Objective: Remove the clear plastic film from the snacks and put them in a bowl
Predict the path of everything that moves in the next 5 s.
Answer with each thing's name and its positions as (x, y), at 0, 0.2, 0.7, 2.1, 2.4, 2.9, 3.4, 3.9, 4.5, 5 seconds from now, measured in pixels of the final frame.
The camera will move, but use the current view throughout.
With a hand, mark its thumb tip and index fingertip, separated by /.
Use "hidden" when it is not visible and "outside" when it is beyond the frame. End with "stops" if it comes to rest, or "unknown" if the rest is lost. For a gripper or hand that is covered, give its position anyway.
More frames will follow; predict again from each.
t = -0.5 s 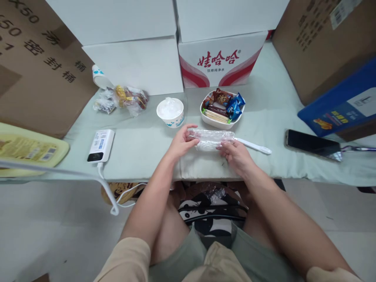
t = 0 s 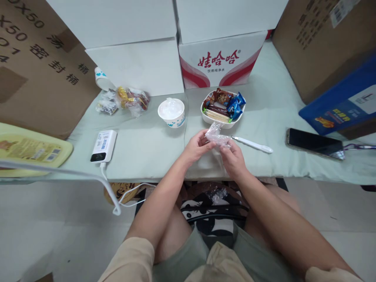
clear plastic film: (216, 136) (215, 140) (203, 115) (165, 112) (169, 115) (169, 116) hidden hidden hidden hidden
brown and yellow snack packets: (133, 102) (133, 102) (133, 102) (133, 102) (133, 102) (133, 102) (133, 107) (200, 138) (204, 136) (205, 137)
clear plastic film: (134, 107) (134, 107) (134, 107) (134, 107) (134, 107) (134, 107) (133, 112) (201, 132) (207, 136) (206, 139)
left hand: (218, 144)/(215, 133) (216, 140)/(212, 140) (182, 125)/(182, 134) (166, 126)/(164, 135) (166, 126)/(164, 134) (154, 125)/(155, 134) (153, 127)/(154, 134) (168, 131)/(191, 132) (209, 138)/(207, 132) (205, 137)/(205, 131)
right hand: (218, 146)/(216, 143) (219, 140)/(222, 137) (198, 123)/(208, 125) (167, 113)/(164, 109) (174, 120)/(167, 121) (170, 112)/(167, 116) (133, 111)/(130, 106) (197, 143)/(206, 137) (210, 143)/(202, 144) (209, 160)/(196, 161)

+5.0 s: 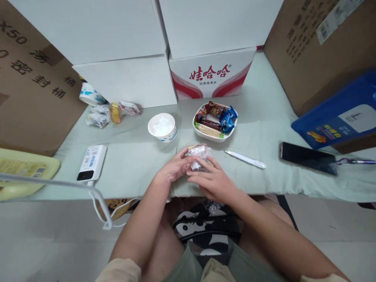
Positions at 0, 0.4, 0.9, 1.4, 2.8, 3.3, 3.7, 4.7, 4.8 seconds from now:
brown and yellow snack packets: (198, 154) (195, 144) (194, 144) (197, 160) (196, 162) (210, 159) (228, 154) (217, 109) (212, 111)
clear plastic film: (199, 157) (200, 145) (198, 145) (202, 160) (194, 171) (189, 167) (185, 159) (164, 155) (162, 158)
white utility knife: (246, 159) (241, 156) (208, 154) (224, 153) stops
left hand: (197, 157)/(198, 148) (200, 148)/(191, 135) (198, 152)/(187, 136) (200, 163)/(193, 156) (190, 163)/(185, 171) (179, 156)/(182, 161) (147, 152)/(155, 163) (152, 152)/(152, 154) (152, 152)/(152, 154)
right hand: (201, 182)/(187, 183) (250, 159)/(247, 156) (214, 162)/(210, 165) (231, 157)/(228, 153) (208, 179)/(202, 179) (202, 167)/(209, 148) (234, 154)/(220, 149) (220, 117)/(215, 99) (217, 120)/(213, 102)

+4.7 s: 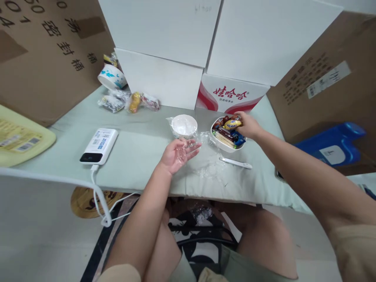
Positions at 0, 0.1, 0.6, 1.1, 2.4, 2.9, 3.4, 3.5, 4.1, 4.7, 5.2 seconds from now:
clear plastic film: (197, 149) (194, 152) (198, 151) (197, 150) (195, 144) (198, 158) (209, 160) (210, 163) (212, 166) (216, 174) (215, 169)
left hand: (185, 144)/(183, 146) (185, 144)/(183, 146) (186, 144)/(184, 145) (187, 143)/(184, 145) (186, 142)/(184, 145) (179, 143)/(178, 150) (190, 149)/(181, 140) (189, 150)/(180, 138) (189, 163)/(189, 156) (194, 154)/(187, 152) (194, 154)/(190, 144)
right hand: (236, 130)/(233, 114) (232, 131)/(230, 116) (228, 126)/(232, 122) (230, 125)/(233, 120) (230, 128)/(229, 130) (210, 159)/(210, 143) (232, 161)/(238, 148) (236, 160)/(239, 150) (239, 167)/(242, 153) (242, 171)/(245, 161) (243, 170)/(244, 161)

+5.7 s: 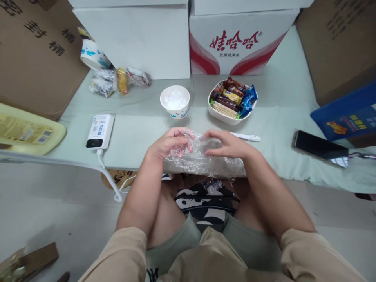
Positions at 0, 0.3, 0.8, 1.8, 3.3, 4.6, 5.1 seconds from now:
clear plastic film: (201, 155) (208, 154) (204, 147) (212, 152) (212, 137) (204, 135) (180, 129)
left hand: (189, 140)/(191, 137) (177, 127)/(182, 117) (185, 119)/(187, 119) (202, 140)/(201, 136) (209, 138)/(207, 134) (193, 137)/(193, 127) (176, 134)/(175, 127)
right hand: (206, 153)/(208, 143) (203, 143)/(217, 142) (210, 142)/(213, 146) (229, 146)/(226, 137) (219, 140)/(221, 138) unknown

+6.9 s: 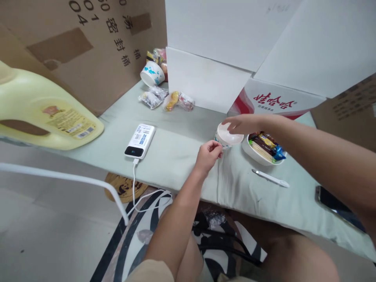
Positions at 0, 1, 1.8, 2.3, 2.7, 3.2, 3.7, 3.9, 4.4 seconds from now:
red and white snack packets: (186, 102) (243, 153) (234, 157) (236, 159) (239, 163) (245, 170) (244, 171) (251, 174) (254, 181)
clear plastic film: (187, 103) (246, 152) (234, 159) (234, 160) (238, 164) (237, 167) (228, 157) (233, 156) (242, 157)
white utility knife: (271, 179) (271, 179) (264, 174) (254, 167) (266, 171) (283, 181) stops
left hand: (222, 148)/(221, 149) (258, 167)/(252, 150) (252, 160)/(244, 146) (253, 170)/(245, 147) (254, 170)/(245, 150) (258, 165)/(251, 166) (237, 153)/(241, 152) (240, 151)/(243, 151) (266, 153)/(256, 149)
right hand: (227, 128)/(219, 124) (261, 175)/(251, 165) (279, 177)/(277, 168) (271, 177)/(259, 171) (281, 179)/(272, 176) (264, 184)/(261, 170) (273, 185)/(267, 172) (281, 193)/(271, 191) (272, 215)/(262, 200)

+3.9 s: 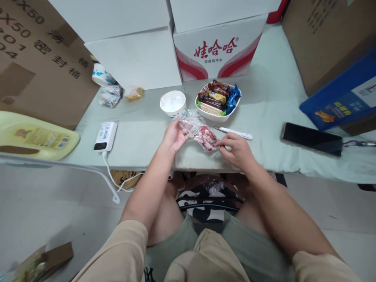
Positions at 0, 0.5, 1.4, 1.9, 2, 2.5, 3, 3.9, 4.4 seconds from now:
red and white snack packets: (206, 138) (206, 143) (209, 141) (224, 140) (222, 137) (209, 94) (211, 94) (210, 98) (210, 98)
clear plastic film: (194, 127) (202, 125) (200, 150) (203, 142) (196, 135) (173, 124) (168, 128) (181, 139) (189, 143)
left hand: (181, 119)/(184, 118) (196, 112)/(193, 112) (204, 138)/(198, 140) (197, 131)/(196, 132) (190, 128)/(191, 128) (163, 120)/(161, 122) (160, 123)/(158, 125) (158, 121)/(161, 128) (164, 123)/(166, 127)
right hand: (219, 146)/(213, 147) (213, 167)/(205, 157) (210, 153)/(207, 148) (213, 144)/(220, 136) (216, 142)/(224, 135) (217, 94)/(219, 88) (214, 92)/(217, 76) (203, 128)/(212, 119) (226, 133)/(234, 120)

